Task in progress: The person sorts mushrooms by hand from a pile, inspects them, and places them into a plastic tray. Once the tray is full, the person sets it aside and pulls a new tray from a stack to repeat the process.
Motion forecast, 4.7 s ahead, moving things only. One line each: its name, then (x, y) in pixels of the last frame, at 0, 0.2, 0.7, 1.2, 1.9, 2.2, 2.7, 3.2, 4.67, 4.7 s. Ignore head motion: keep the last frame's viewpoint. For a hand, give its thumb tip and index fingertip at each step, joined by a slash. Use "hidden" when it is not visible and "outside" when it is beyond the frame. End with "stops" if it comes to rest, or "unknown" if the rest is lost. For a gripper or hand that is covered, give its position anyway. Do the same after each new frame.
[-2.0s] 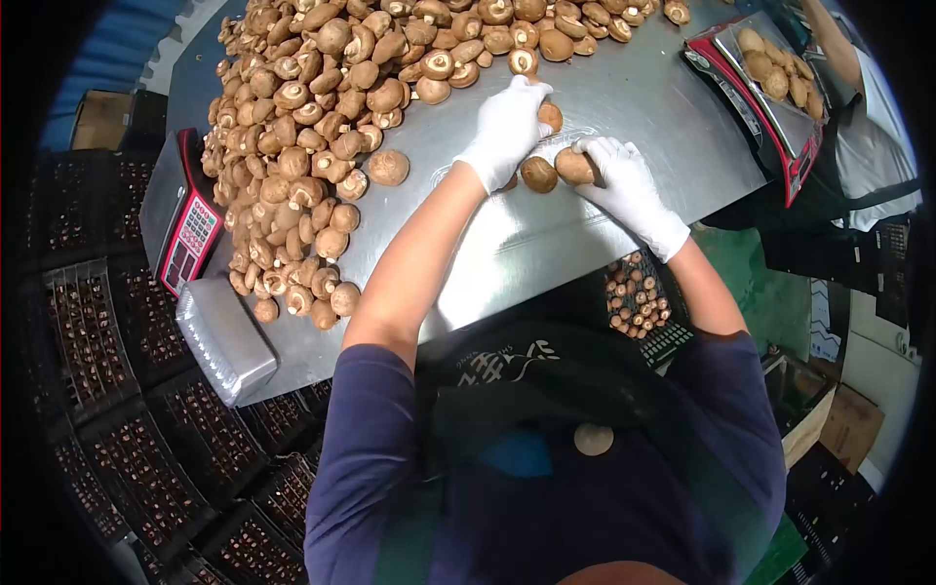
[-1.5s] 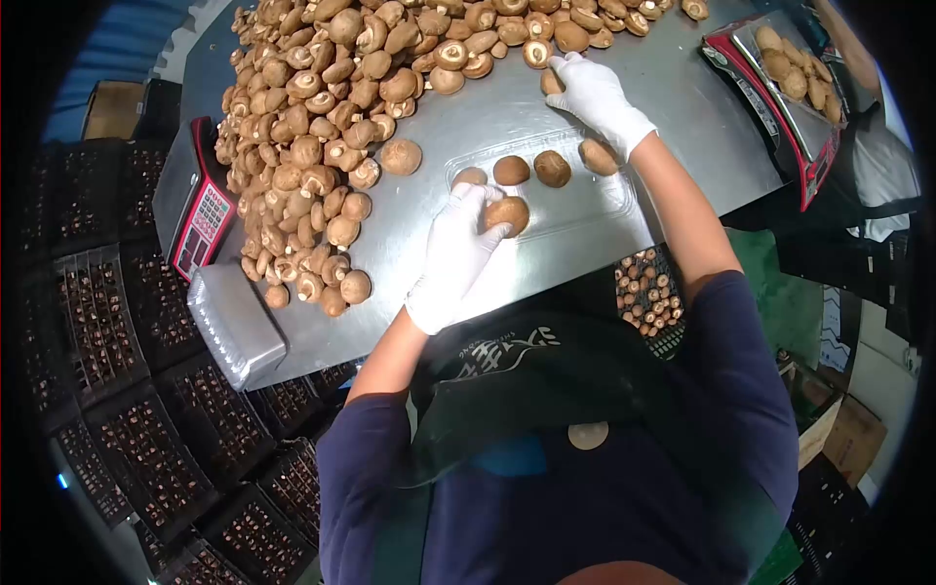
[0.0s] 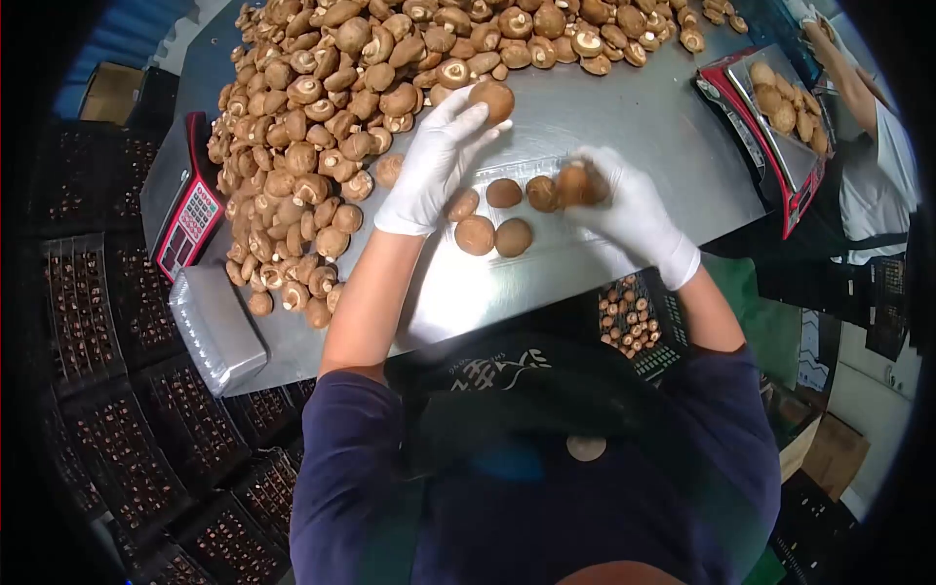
brown mushroom: (581, 184) (561, 229) stops
brown mushroom: (491, 102) (498, 130) (525, 184) (546, 195) hidden hidden hidden hidden hidden hidden
small brown mushroom: hidden hidden hidden hidden (605, 63) (596, 61) (687, 275) hidden hidden hidden
brown mushroom: hidden hidden hidden hidden hidden hidden (549, 96) (489, 133) (531, 219) (531, 219)
brown mushroom: hidden hidden hidden hidden hidden hidden hidden (585, 59) (599, 221) (599, 221)
left hand: (485, 107)/(494, 91) (481, 134)/(500, 125) (503, 168)/(542, 166) (541, 189)/(574, 172) (566, 103)/(563, 77) (555, 62)/(551, 44) (542, 99)/(549, 74) (497, 140)/(506, 115) (568, 77)/(568, 41) (568, 75)/(568, 41)
right hand: (572, 198)/(572, 163) (562, 245)/(560, 205) (553, 193)/(549, 168) (658, 294)/(653, 275) (652, 129)/(654, 101) (581, 77)/(598, 39) (687, 258)/(680, 227) (579, 70)/(589, 46) (588, 77)/(599, 42) (589, 82)/(598, 47)

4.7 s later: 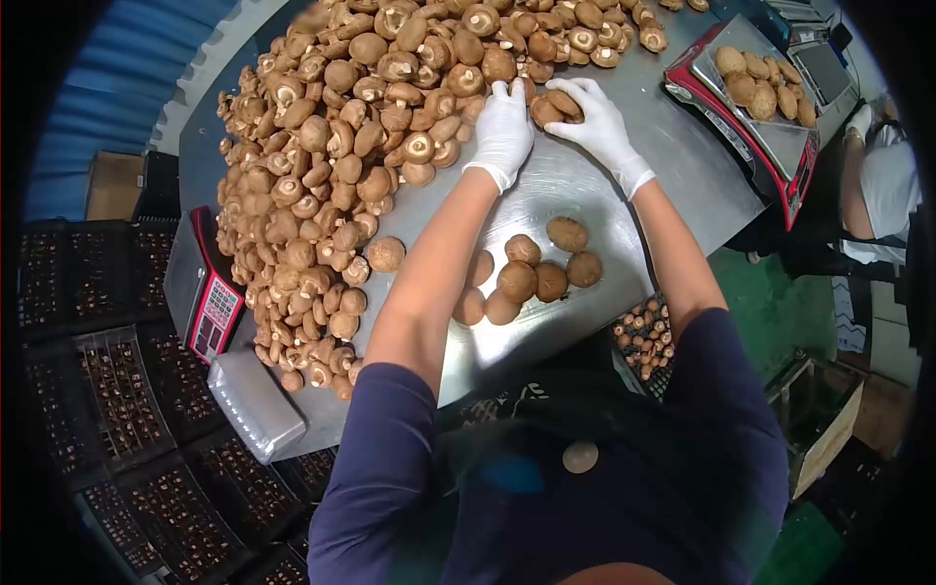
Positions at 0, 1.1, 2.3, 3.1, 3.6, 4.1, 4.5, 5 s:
brown mushroom: hidden (491, 181) (549, 256) (592, 278) hidden hidden hidden hidden
brown mushroom: hidden (582, 128) (604, 145) (621, 191) (637, 218) (612, 206) (545, 258) (545, 256)
left hand: (529, 121)/(520, 84) (470, 181)/(502, 160) (489, 260)/(479, 226) (604, 317)/(599, 268) (619, 265)/(617, 258) (636, 375)/(639, 367) (514, 242)/(516, 231) (455, 167)/(464, 146)
right hand: (550, 124)/(552, 83) (590, 142)/(600, 106) (597, 152)/(607, 122) (639, 168)/(617, 169) (651, 197)/(637, 198) (623, 205)/(601, 180) (555, 275)/(539, 233) (522, 166)/(507, 130)

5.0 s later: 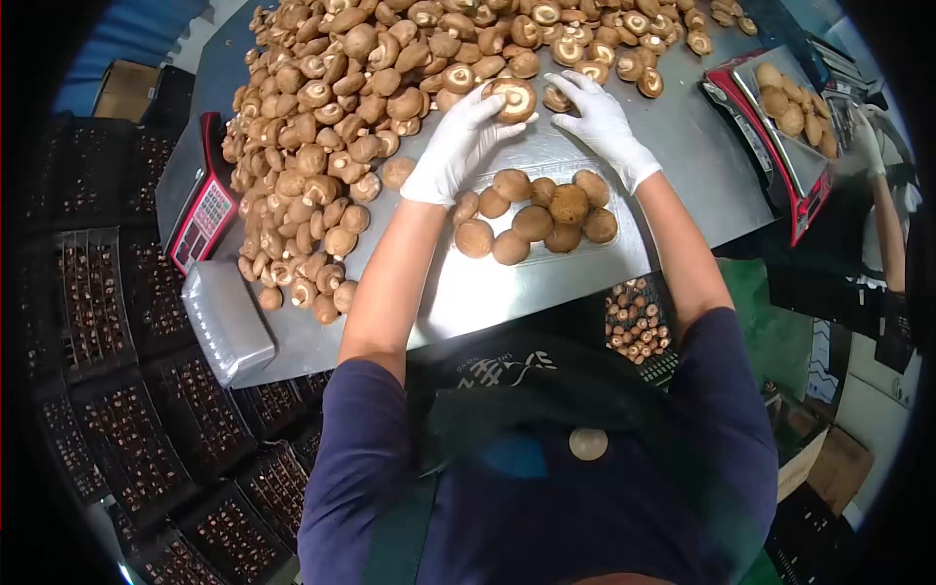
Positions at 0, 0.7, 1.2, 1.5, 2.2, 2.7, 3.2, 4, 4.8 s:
brown mushroom: (512, 99) (498, 209) (506, 227) (514, 240) hidden hidden hidden hidden hidden
small brown mushroom: (557, 97) (659, 300) hidden hidden hidden hidden hidden hidden hidden
brown mushroom: hidden hidden hidden hidden (631, 65) (657, 83) (601, 128) (535, 202) (569, 221)
small brown mushroom: hidden hidden hidden hidden (645, 95) (663, 116) (629, 155) hidden (640, 192)
brown mushroom: hidden hidden hidden (591, 73) (591, 73) (586, 61) (494, 190) (498, 223) (498, 223)
left hand: (501, 93)/(511, 80) (481, 215)/(484, 176) (506, 235)/(505, 201) (521, 253)/(518, 219) (616, 192)/(631, 159) (583, 64)/(585, 46) (513, 219)/(504, 160) (461, 219)/(442, 181) (561, 245)/(576, 209)
right hand: (558, 116)/(552, 79) (674, 257)/(664, 241) (643, 203)/(640, 188) (671, 145)/(673, 132) (639, 70)/(636, 60) (680, 82)/(638, 90) (625, 105)/(607, 116) (624, 146)/(628, 142) (631, 166)/(635, 154)

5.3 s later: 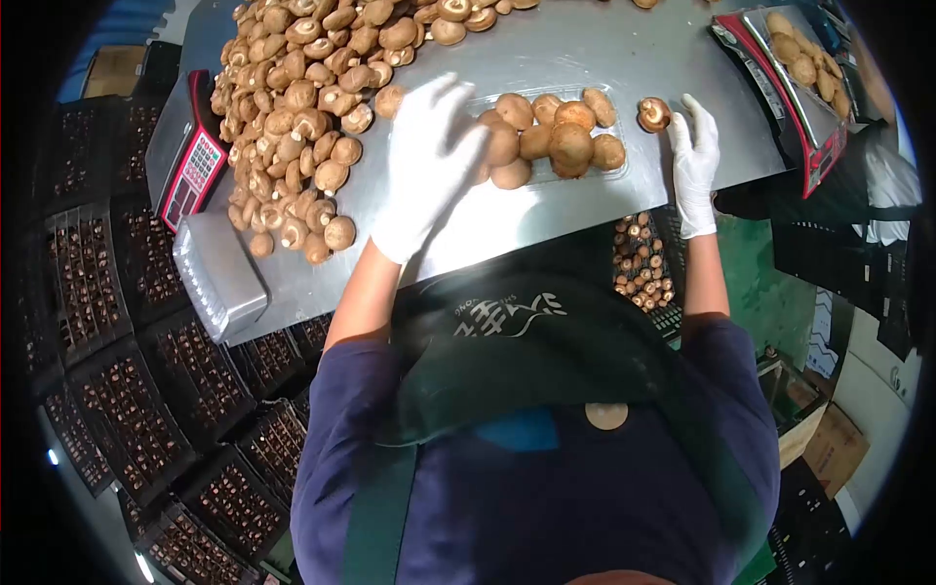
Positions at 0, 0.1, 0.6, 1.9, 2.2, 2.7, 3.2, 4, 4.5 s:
clear plastic tray: (537, 139) (537, 139) (537, 139) (668, 115) (687, 112) (676, 97) (679, 106) stops
clear plastic tray: hidden hidden hidden hidden hidden hidden (212, 272) (483, 175) (480, 177)
brown mushroom: (510, 173) (510, 173) (510, 173) (638, 125) hidden hidden hidden hidden hidden
brown mushroom: (598, 107) (598, 107) (598, 107) (736, 132) hidden hidden hidden hidden hidden
brown mushroom: (470, 164) (470, 164) (470, 164) (615, 94) hidden hidden hidden hidden hidden
brown mushroom: (537, 142) (537, 142) (537, 142) (673, 118) hidden hidden hidden hidden hidden
brown mushroom: (607, 152) (607, 152) (607, 152) (721, 165) hidden hidden hidden hidden hidden
brown mushroom: (575, 116) (575, 116) (575, 116) (714, 125) hidden hidden hidden hidden hidden
brown mushroom: (570, 145) (570, 145) (570, 145) (695, 139) hidden hidden hidden hidden hidden
small brown mushroom: (654, 113) (654, 113) (675, 177) hidden hidden hidden hidden hidden hidden
brown mushroom: (499, 143) (499, 143) (499, 143) (647, 98) hidden hidden hidden hidden hidden
brown mushroom: (389, 101) (389, 101) (395, 103) (393, 106) (393, 106) (393, 106) (391, 103) (534, 72) (519, 161)
left hand: (478, 131)/(473, 94) (425, 117)/(413, 88) (393, 127)/(381, 106) (595, 73)/(596, 55) (547, 57)/(547, 38) (223, 187)/(219, 180) (223, 278)/(216, 282) (469, 220)/(467, 211) (370, 86)/(342, 84)
right hand: (674, 117)/(684, 98) (671, 121)/(685, 101) (669, 193)/(670, 162) (731, 168)/(731, 154) (743, 167)/(742, 155) (711, 142)/(715, 126) (400, 112)/(388, 78) (542, 60)/(520, 55) (460, 100)/(456, 69)

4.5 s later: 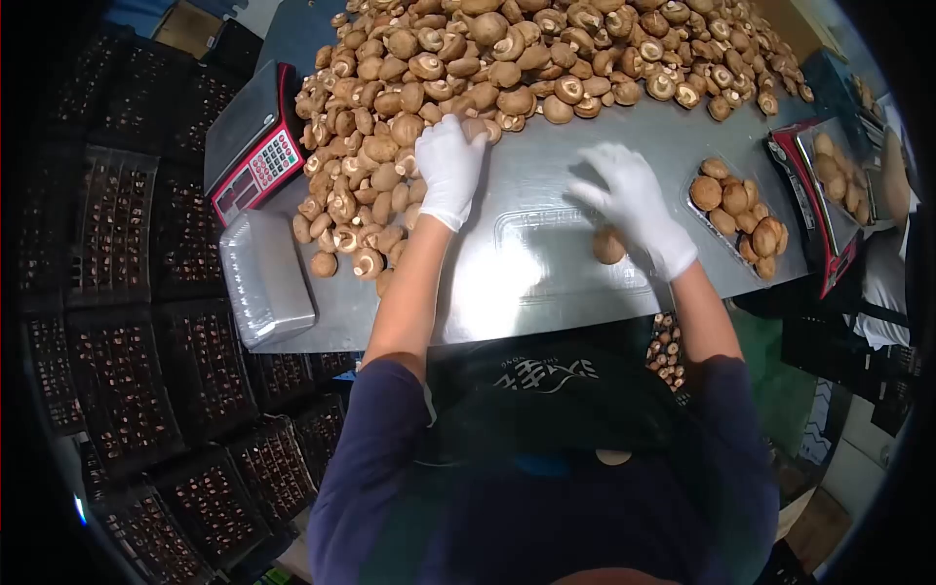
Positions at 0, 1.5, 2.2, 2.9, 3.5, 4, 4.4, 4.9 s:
brown mushroom: (474, 132) (565, 255) stops
small brown mushroom: hidden (479, 164) (540, 266) stops
brown mushroom: hidden (527, 170) (589, 221) (583, 228) stops
small brown mushroom: hidden hidden hidden (616, 224) (718, 234) (637, 235) (626, 229) (626, 229)
brown mushroom: hidden hidden (567, 134) (567, 134) (567, 134) (547, 115) (552, 210) (549, 237)
left hand: (481, 143)/(456, 133) (484, 172)/(474, 150) (525, 203)/(518, 182) (576, 177)/(573, 176) (615, 220)/(609, 192) (584, 154)/(591, 122) (562, 230)/(555, 192) (561, 227)/(551, 185)
right hand: (577, 185)/(577, 155) (529, 179)/(529, 153) (599, 232)/(585, 210) (608, 235)/(601, 193) (716, 247)/(706, 216) (635, 252)/(647, 215) (620, 174)/(622, 145) (572, 134)/(572, 106)

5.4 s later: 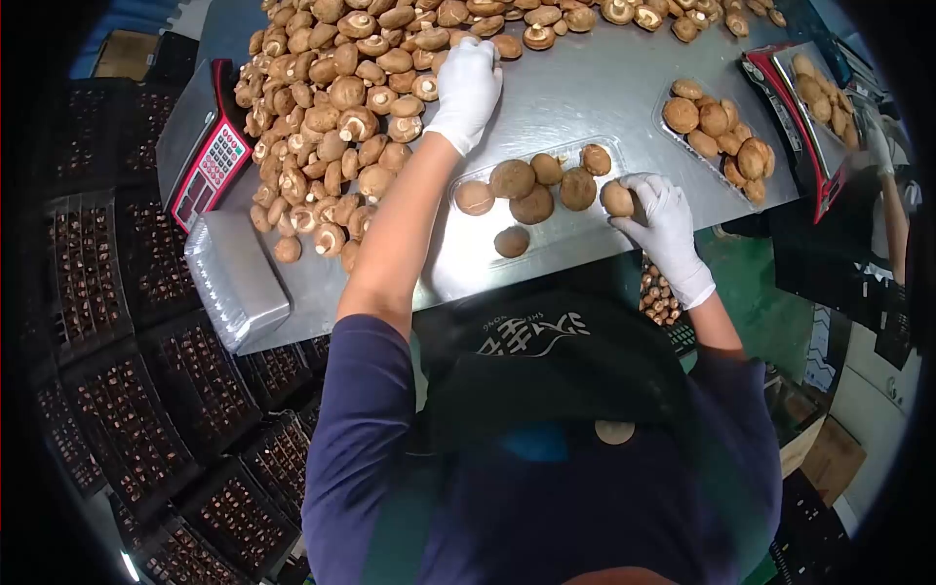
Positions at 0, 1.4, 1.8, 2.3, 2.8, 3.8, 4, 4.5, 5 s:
brown mushroom: hidden (504, 154) (444, 160) (454, 166) (567, 227) stops
brown mushroom: hidden (561, 149) (518, 157) (510, 176) stops
brown mushroom: hidden hidden hidden hidden hidden (432, 101) (433, 120) (357, 190) (491, 236)
brown mushroom: hidden hidden hidden hidden hidden hidden hidden (399, 123) (608, 131)
left hand: (498, 67)/(491, 55) (506, 175)/(504, 146) (438, 172)/(436, 146) (469, 193)/(445, 156) (566, 256)/(573, 222) (399, 105)/(430, 87) (404, 121)/(428, 102) (325, 203)/(352, 172) (501, 256)/(484, 223)
right hand: (615, 220)/(627, 185) (568, 130)/(555, 136) (519, 171)/(525, 150) (534, 170)/(529, 155) (635, 164)/(633, 150) (498, 57)/(488, 67) (519, 94)/(510, 94) (426, 155)/(401, 131) (609, 118)/(596, 100)

